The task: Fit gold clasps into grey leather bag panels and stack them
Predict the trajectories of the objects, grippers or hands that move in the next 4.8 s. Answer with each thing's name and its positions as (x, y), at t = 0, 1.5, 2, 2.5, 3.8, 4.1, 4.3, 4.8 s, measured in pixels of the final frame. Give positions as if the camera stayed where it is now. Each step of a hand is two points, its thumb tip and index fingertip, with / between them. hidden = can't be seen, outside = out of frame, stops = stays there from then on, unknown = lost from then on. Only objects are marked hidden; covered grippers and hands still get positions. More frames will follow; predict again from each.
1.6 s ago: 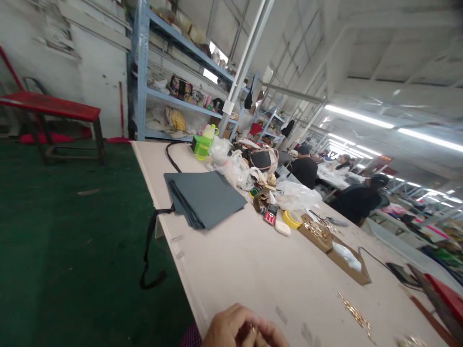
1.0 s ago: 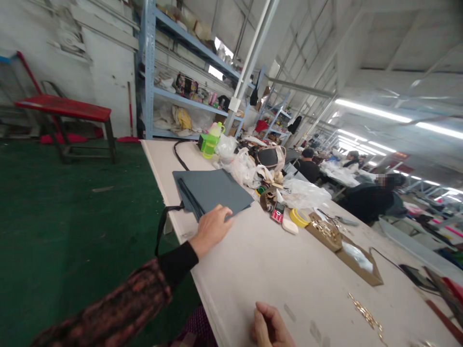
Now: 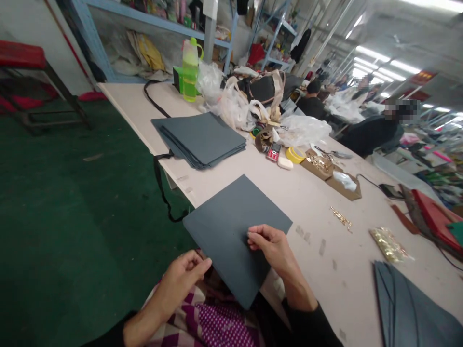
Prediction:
grey leather panel: (237, 234) (280, 250) (284, 249) (288, 248) (288, 248) (284, 249) (283, 249) (325, 267)
small gold clasp: (249, 234) hidden hidden hidden hidden hidden hidden (321, 264)
left hand: (212, 260)/(206, 272) (253, 258)/(274, 242) unknown
right hand: (248, 233)/(248, 234) (349, 234)/(342, 229) (353, 225)/(346, 223) (355, 226)/(348, 228) (273, 240)/(275, 241) (273, 240)/(277, 242) (276, 238)/(279, 236) (369, 279)/(374, 255)

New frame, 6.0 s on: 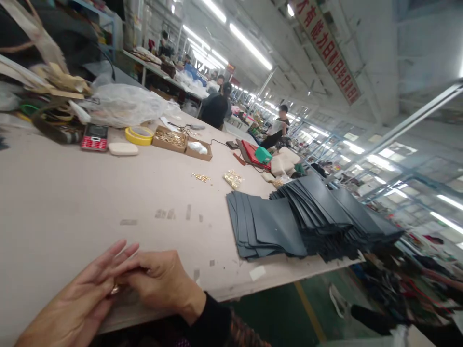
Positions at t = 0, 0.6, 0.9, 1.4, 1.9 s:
small gold clasp: (114, 289) (128, 239) (126, 238) (125, 237) (78, 268)
left hand: (108, 270)/(121, 246) (119, 255)/(119, 231) (26, 206)/(25, 195) outside outside
right hand: (117, 277)/(104, 276) (129, 233)/(136, 227) (125, 241)/(138, 229) (117, 242)/(126, 235) (74, 268)/(80, 264)

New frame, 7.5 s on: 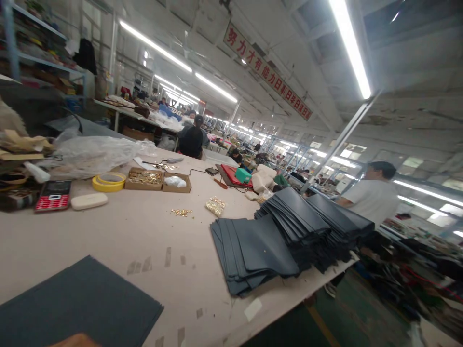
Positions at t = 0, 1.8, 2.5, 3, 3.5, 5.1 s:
grey leather panel: hidden (108, 316) (108, 320) (108, 323) (109, 308) (91, 311)

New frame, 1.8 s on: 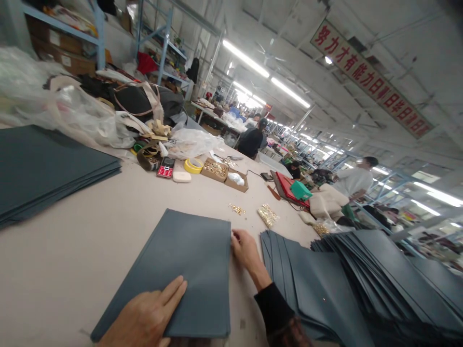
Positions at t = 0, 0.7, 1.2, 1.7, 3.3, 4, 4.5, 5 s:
grey leather panel: (320, 290) (320, 290) (320, 290) (320, 290) (320, 290) (341, 292) (354, 305) (354, 305)
grey leather panel: (181, 273) (180, 276) (180, 279) (184, 268) (175, 264) hidden hidden (265, 274)
right hand: (232, 238)/(230, 233) (241, 214)/(241, 215) (247, 228)/(242, 227) (235, 243)/(236, 245) (182, 289)/(187, 281) (312, 286)/(306, 282) (245, 322)/(247, 291) (306, 295)/(297, 280)

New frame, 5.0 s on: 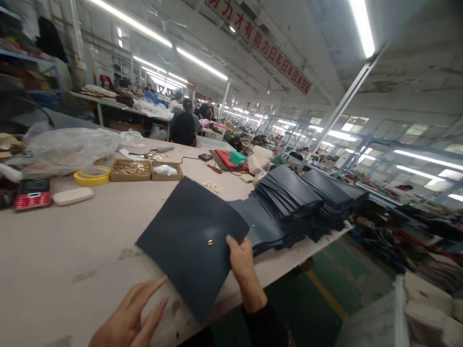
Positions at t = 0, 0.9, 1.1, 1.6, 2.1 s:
grey leather panel: (195, 241) (236, 230) (236, 230) (234, 232) (240, 226)
small gold clasp: (210, 242) (248, 231) (247, 230) (243, 232) (250, 226)
right hand: (228, 236)/(225, 230) (261, 213)/(259, 209) (261, 211)/(260, 209) (256, 218)/(254, 214) (257, 219)/(254, 213)

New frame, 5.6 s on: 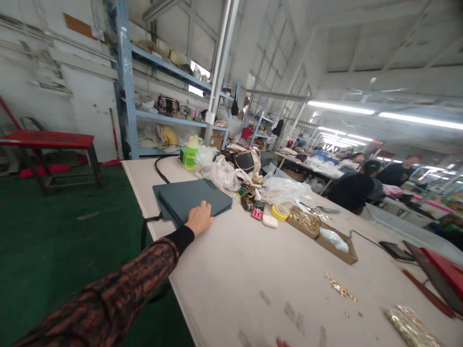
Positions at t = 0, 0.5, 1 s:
grey leather panel: (194, 198) (231, 301) outside
left hand: (217, 218)/(214, 211) outside outside

